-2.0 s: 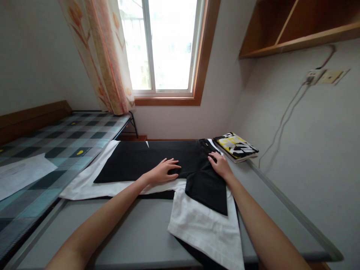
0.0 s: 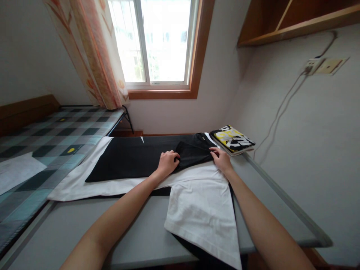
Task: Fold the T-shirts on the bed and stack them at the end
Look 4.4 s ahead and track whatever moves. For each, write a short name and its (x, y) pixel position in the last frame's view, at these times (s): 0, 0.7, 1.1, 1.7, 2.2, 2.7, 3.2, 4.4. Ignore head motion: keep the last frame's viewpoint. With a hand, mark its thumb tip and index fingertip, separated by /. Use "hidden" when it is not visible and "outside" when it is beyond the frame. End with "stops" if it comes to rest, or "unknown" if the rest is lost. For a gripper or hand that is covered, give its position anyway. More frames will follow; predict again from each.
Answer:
left hand: (177, 160)/(179, 159) (179, 162)/(183, 161) (180, 159)/(180, 162) (183, 160)/(183, 160) (191, 173)/(194, 163) (191, 172)/(194, 163) (191, 173)/(194, 162) (185, 164)/(189, 160)

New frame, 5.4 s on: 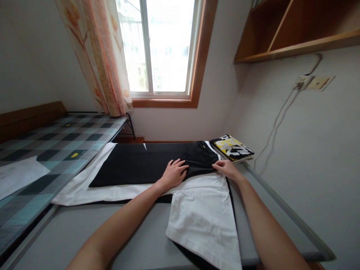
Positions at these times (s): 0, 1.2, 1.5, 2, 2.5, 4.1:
black Nike T-shirt: (159, 161) (158, 161) (159, 161) (159, 160) (158, 161) (156, 176)
white T-shirt: (180, 191) (180, 191) (180, 191) (180, 191) (170, 189) (158, 208)
left hand: (187, 171)/(189, 167) (190, 175)/(189, 167) (182, 180)/(185, 172) (111, 178)/(123, 169) (90, 175)/(84, 178) (66, 210)/(81, 197)
right hand: (212, 165)/(213, 170) (198, 175)/(197, 162) (203, 173)/(197, 165) (214, 169)/(206, 164) (216, 165)/(220, 163) (230, 189)/(222, 183)

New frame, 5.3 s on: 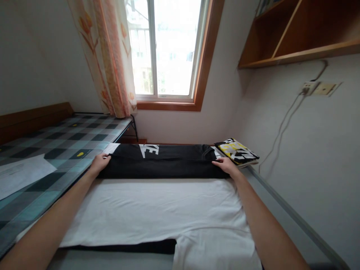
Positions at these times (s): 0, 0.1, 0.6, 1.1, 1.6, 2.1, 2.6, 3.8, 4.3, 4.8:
left hand: (110, 156)/(111, 157) (111, 157)/(111, 158) (111, 161)/(112, 159) (111, 162)/(110, 161) (114, 162)/(112, 160) (138, 172)/(140, 162) (138, 172)/(140, 163) (140, 173)/(141, 164) (146, 178)/(149, 176) (107, 175)/(114, 173)
right hand: (211, 162)/(213, 164) (213, 162)/(214, 164) (215, 164)/(217, 166) (201, 164)/(201, 159) (195, 172)/(195, 162) (216, 162)/(216, 163) (215, 164)/(216, 166) (201, 166)/(202, 161) (190, 178)/(187, 174) (216, 174)/(210, 172)

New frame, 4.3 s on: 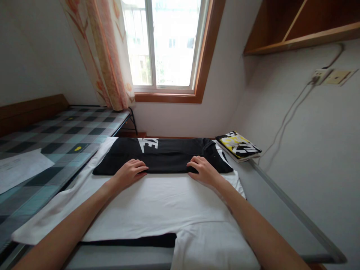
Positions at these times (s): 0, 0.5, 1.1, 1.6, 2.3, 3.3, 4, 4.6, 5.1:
black Nike T-shirt: (164, 156) (164, 155) (157, 149) (160, 164) (164, 167) (162, 170) stops
left hand: (146, 173)/(149, 171) (105, 170)/(113, 168) (74, 152)/(81, 150) (75, 184)/(79, 186) (150, 167)/(155, 160) (157, 156)/(160, 152) (158, 156)/(160, 152) (169, 147)/(168, 139) (179, 144)/(181, 139)
right hand: (190, 172)/(187, 168) (217, 168)/(211, 166) (237, 150)/(231, 150) (231, 185)/(228, 188) (205, 151)/(205, 154) (193, 138)/(195, 137) (201, 154)/(195, 150) (203, 146)/(205, 141) (206, 146)/(206, 139)

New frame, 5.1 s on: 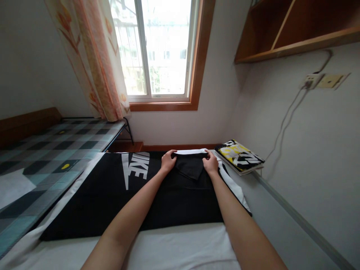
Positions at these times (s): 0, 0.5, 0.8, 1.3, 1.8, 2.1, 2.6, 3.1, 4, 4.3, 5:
left hand: (176, 156)/(178, 151) (173, 156)/(176, 151) (171, 156)/(176, 150) (171, 155)/(174, 149) (172, 154)/(174, 152) (173, 154)/(174, 153) (173, 154)/(174, 154) (174, 157)/(175, 153) (183, 162)/(185, 162) (179, 159)/(183, 158) (174, 161)/(183, 159)
right hand: (205, 158)/(204, 150) (208, 155)/(204, 150) (208, 153)/(205, 150) (207, 154)/(206, 150) (208, 155)/(206, 152) (209, 156)/(206, 153) (205, 160)/(205, 156) (205, 158)/(202, 155) (199, 157)/(199, 153) (185, 172)/(188, 170) (193, 178)/(190, 176)

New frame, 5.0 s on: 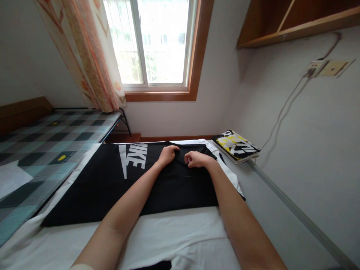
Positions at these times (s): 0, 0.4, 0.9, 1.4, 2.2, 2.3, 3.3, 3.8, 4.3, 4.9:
black Nike T-shirt: (155, 175) (155, 175) (156, 176) (157, 176) (156, 176) (155, 176) (155, 176) (156, 177) (154, 179) (153, 185)
left hand: (172, 151)/(181, 149) (174, 152)/(181, 151) (175, 151)/(179, 150) (171, 151)/(177, 147) (174, 150)/(176, 148) (174, 150)/(176, 148) (155, 149)/(161, 146) (126, 148)/(129, 146) (103, 154)/(106, 153) (86, 182)/(90, 183)
right hand: (191, 168)/(187, 166) (187, 162)/(189, 166) (193, 153)/(191, 154) (193, 152)/(191, 153) (192, 153)/(191, 154) (192, 153)/(191, 154) (199, 146)/(195, 146) (201, 148)/(199, 147) (201, 150)/(199, 149) (217, 167)/(213, 169)

